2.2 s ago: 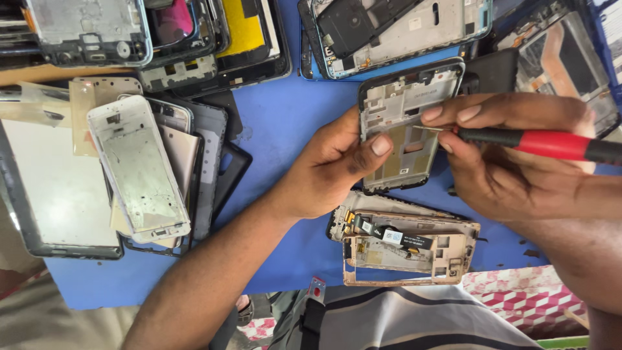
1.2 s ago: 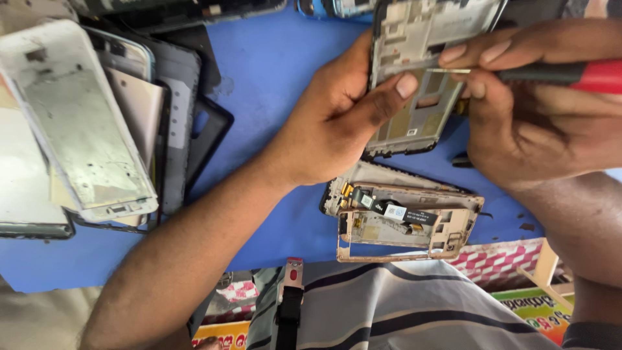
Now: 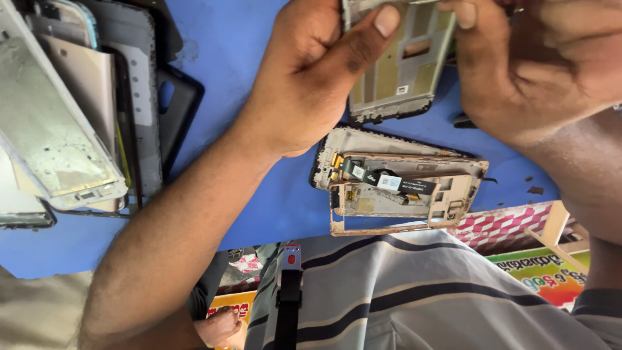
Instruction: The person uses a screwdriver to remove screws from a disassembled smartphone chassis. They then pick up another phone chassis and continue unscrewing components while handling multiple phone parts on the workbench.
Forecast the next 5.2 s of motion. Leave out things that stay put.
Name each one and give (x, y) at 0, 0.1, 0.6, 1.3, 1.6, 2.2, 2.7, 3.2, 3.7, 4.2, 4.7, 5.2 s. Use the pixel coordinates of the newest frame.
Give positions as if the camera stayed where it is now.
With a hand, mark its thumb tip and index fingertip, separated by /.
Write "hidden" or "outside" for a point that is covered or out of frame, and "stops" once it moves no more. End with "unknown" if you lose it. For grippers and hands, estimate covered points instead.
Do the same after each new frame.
silver phone chassis with black rim and yellow strips: (400, 47) (400, 46) (398, 3) outside outside outside outside outside outside outside outside outside
red and black screwdriver: outside outside outside outside outside outside outside outside outside (548, 59) (481, 88) (498, 8)
left hand: (390, 20)/(395, 39) (385, 20)/(400, 29) (387, 16)/outside (390, 20)/outside (386, 22)/outside (392, 18)/outside (392, 18)/outside (392, 21)/outside (394, 21)/outside (377, 1)/outside outside outside
right hand: (484, 7)/(475, 22) (482, 7)/(478, 29) outside/(491, 37) outside outside outside outside outside outside (477, 47)/outside (443, 116)/(494, 86) (513, 28)/outside

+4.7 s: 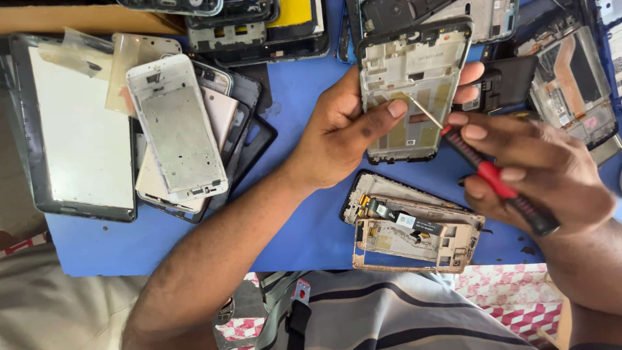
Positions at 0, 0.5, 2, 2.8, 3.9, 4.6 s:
silver phone chassis with black rim and yellow strips: (410, 91) (402, 84) (420, 99) (420, 93) (420, 95) (423, 90)
red and black screwdriver: (484, 167) (492, 120) (474, 127) (498, 116) (509, 114) (509, 111)
left hand: (399, 106)/(424, 63) (387, 96)/(394, 53) (406, 108)/(409, 48) (401, 109)/(402, 66) (401, 109)/(403, 60) (400, 107)/(401, 54)
right hand: (458, 183)/(492, 167) (502, 133)/(504, 117) (459, 120)/(449, 104) (482, 110)/(482, 100) (491, 113)/(481, 94) (494, 112)/(483, 92)

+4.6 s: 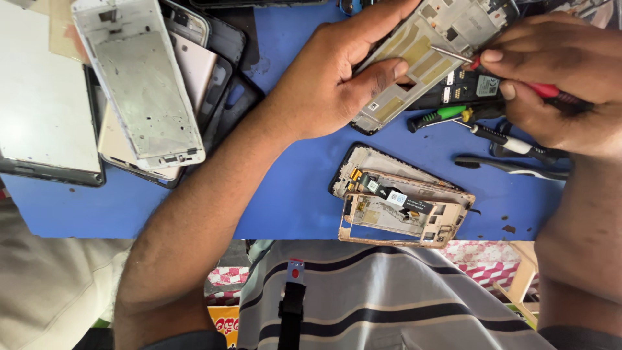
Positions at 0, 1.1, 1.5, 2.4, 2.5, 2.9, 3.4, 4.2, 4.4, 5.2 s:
silver phone chassis with black rim and yellow strips: (430, 51) (426, 38) (424, 32) (427, 33) stops
red and black screwdriver: (520, 82) (514, 69) (510, 67) (504, 71) stops
left hand: (402, 69)/(410, 3) (400, 59)/outside (403, 54)/outside (402, 58)/outside (403, 58)/outside (401, 59)/outside unknown
right hand: (502, 82)/(496, 57) (501, 64)/(493, 36) (501, 58)/(491, 37) (494, 62)/(481, 36) (494, 60)/(482, 39) (491, 64)/(483, 39) stops

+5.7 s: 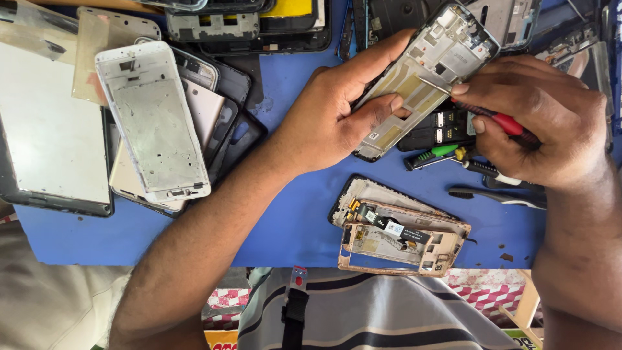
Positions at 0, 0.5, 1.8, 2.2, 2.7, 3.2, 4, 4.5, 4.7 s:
silver phone chassis with black rim and yellow strips: (423, 81) hidden (423, 83) (423, 83) (421, 86) (422, 85) (425, 84) (428, 90) (431, 96)
red and black screwdriver: (490, 115) (489, 114) (488, 110) (488, 108) (492, 105) (497, 103) (507, 105) (507, 105) (490, 107)
right hand: (473, 110)/(470, 89) (472, 110)/(469, 88) (479, 104)/(471, 80) (481, 105)/(478, 80) (487, 107)/(482, 82) (494, 104)/(489, 79) (507, 102)/(491, 85) (492, 106)/(473, 85) (491, 107)/(473, 93)

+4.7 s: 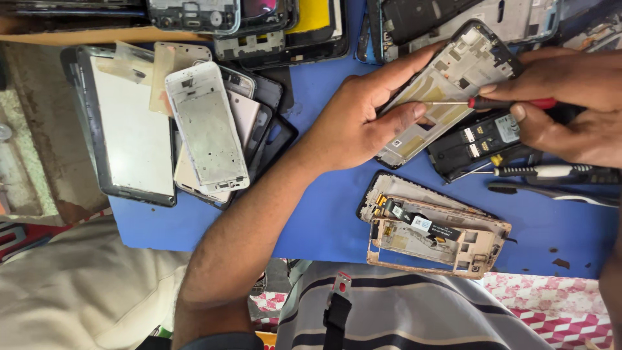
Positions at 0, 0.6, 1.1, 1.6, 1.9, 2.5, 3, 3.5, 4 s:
red and black screwdriver: (515, 103) (532, 99) (525, 98) (509, 94) (507, 97) (509, 99) (519, 104) (514, 101) (534, 102)
left hand: (425, 108)/(432, 52) (419, 101)/(422, 65) (420, 103)/(424, 61) (423, 102)/(429, 56) (421, 104)/(429, 59) (421, 105)/(427, 62) (423, 104)/(427, 60) (419, 100)/(420, 51) (421, 103)/(423, 57)
right hand: (517, 103)/(494, 90) (513, 103)/(511, 89) (521, 95)/(513, 87) (510, 104)/(502, 92) (511, 104)/(509, 99) (504, 115)/(510, 121) (507, 105)/(502, 94) (500, 98)/(502, 89) (508, 104)/(510, 73)

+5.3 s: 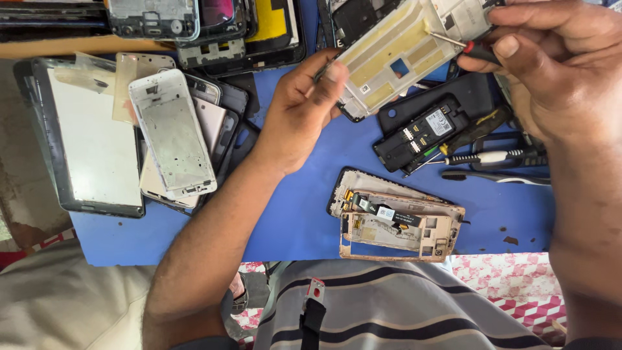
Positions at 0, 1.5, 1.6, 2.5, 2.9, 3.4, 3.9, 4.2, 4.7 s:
silver phone chassis with black rim and yellow strips: (413, 47) (395, 56) (398, 55) (400, 58) (402, 59) (403, 59) stops
red and black screwdriver: (481, 52) (453, 68) (456, 67) (451, 68) (452, 67) stops
left hand: (339, 73)/(361, 64) (287, 54)/(349, 66) (288, 55)/(354, 68) (300, 56)/(359, 70) (302, 59)/(359, 69) (306, 59)/(358, 69) stops
right hand: (506, 35)/(501, 18) (471, 67)/(487, 44) (466, 76)/(495, 42) (459, 73)/(488, 44) (460, 71)/(489, 43) (460, 73)/(488, 45) (462, 71)/(491, 44) stops

